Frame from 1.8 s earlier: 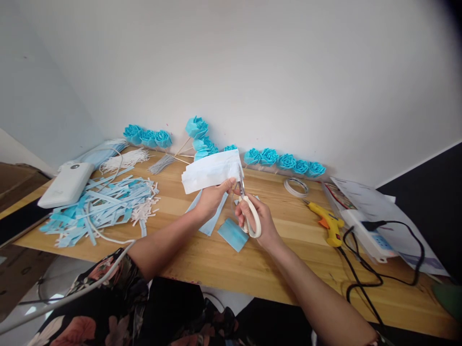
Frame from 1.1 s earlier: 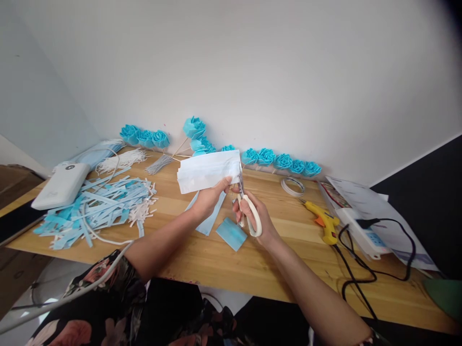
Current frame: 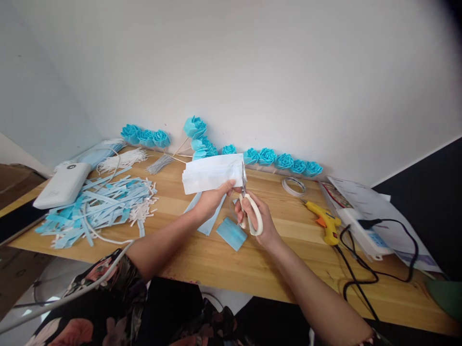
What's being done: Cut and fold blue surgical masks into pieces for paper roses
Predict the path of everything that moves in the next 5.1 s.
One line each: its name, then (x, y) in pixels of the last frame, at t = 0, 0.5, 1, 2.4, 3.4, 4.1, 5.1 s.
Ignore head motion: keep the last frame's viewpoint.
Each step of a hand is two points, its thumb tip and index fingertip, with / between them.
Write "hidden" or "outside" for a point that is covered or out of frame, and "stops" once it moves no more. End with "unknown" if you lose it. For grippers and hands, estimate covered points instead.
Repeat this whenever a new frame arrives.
white-handled scissors: (246, 198) (246, 198) (248, 197) (250, 196) (251, 196) (251, 196) (255, 194)
pleated blue surgical mask: (213, 173) (212, 173) (214, 173) (217, 174) (219, 178) (217, 174) (221, 179)
right hand: (240, 197)/(234, 197) (240, 197)/(233, 198) (242, 196)/(239, 201) (245, 194)/(240, 199) (246, 193)/(243, 202) (246, 194)/(241, 201) (249, 191)/(245, 201)

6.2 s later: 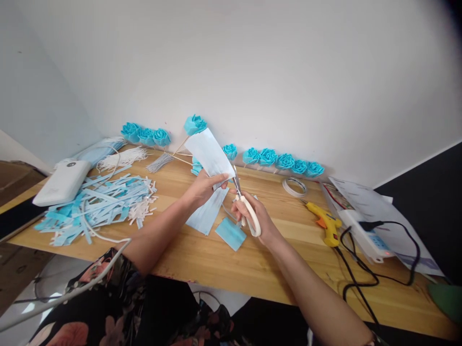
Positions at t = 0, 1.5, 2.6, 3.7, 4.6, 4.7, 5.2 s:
pleated blue surgical mask: (211, 156) (219, 159) (219, 162) (223, 164) (221, 165) (220, 166) (224, 170)
right hand: (233, 201)/(229, 192) (233, 200)/(229, 196) (235, 200)/(231, 200) (236, 200)/(237, 207) (234, 199)/(236, 206) (234, 199)/(236, 205) (237, 198)/(235, 201)

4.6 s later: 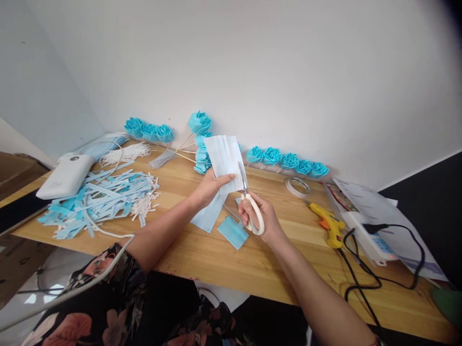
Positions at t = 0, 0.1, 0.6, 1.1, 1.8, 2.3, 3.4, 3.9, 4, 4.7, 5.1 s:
pleated blue surgical mask: (225, 163) (225, 165) (228, 169) (229, 170) (229, 171) (227, 173) (230, 178) (230, 178) (228, 179) (232, 185) (233, 185)

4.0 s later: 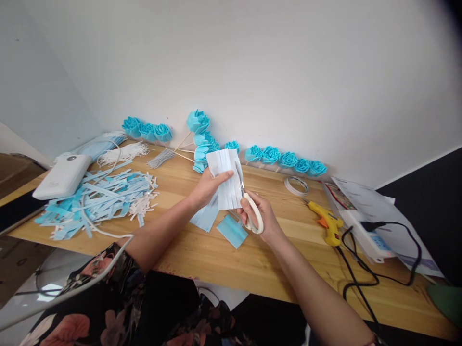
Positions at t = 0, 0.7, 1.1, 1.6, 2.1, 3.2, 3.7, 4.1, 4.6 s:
pleated blue surgical mask: (227, 178) (231, 184) (232, 184) (232, 184) (229, 187) (233, 193) stops
left hand: (235, 172)/(232, 167) (240, 178)/(236, 174) (241, 180)/(237, 173) (241, 181)/(237, 174) (234, 171)/(230, 159) (239, 177)/(233, 158) stops

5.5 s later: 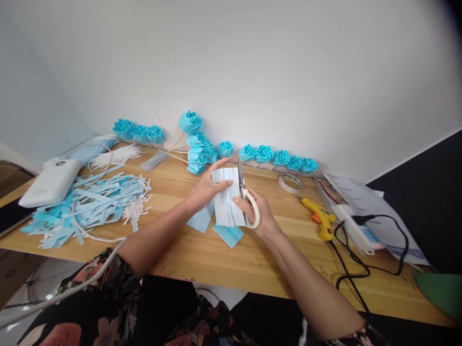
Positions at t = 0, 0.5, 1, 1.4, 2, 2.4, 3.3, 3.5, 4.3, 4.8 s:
white-handled scissors: (245, 192) (248, 192) (284, 181) (290, 177) (276, 178) (277, 179) (280, 177) (263, 187) (276, 199) (280, 198)
pleated blue surgical mask: (227, 196) (243, 213) (271, 203) (278, 195) (268, 199) (269, 198) (270, 197) (257, 206) (230, 201) (227, 201)
small blue mask rectangle: (228, 235) (228, 235) (228, 235) (228, 235) (228, 235) (228, 235) (228, 224) (230, 226) hidden hidden
thin mask edge strip: hidden hidden (229, 179) (185, 117) (53, 132) hidden hidden hidden hidden hidden
left hand: (234, 180)/(230, 159) (232, 180)/(237, 172) (231, 176)/(229, 180) (174, 92)/(176, 103) (62, 94)/(73, 108) (161, 211)/(168, 206) (237, 210)/(243, 206) (246, 185)/(254, 194) (228, 188)/(230, 183) (228, 182)/(230, 186)
right hand: (231, 199)/(235, 197) (242, 200)/(232, 195) (278, 188)/(263, 179) (285, 179)/(274, 170) (272, 183)/(264, 176) (270, 183)/(260, 177) (274, 183)/(262, 175) (254, 196)/(246, 183) (277, 201)/(274, 196) (239, 185)/(243, 202)

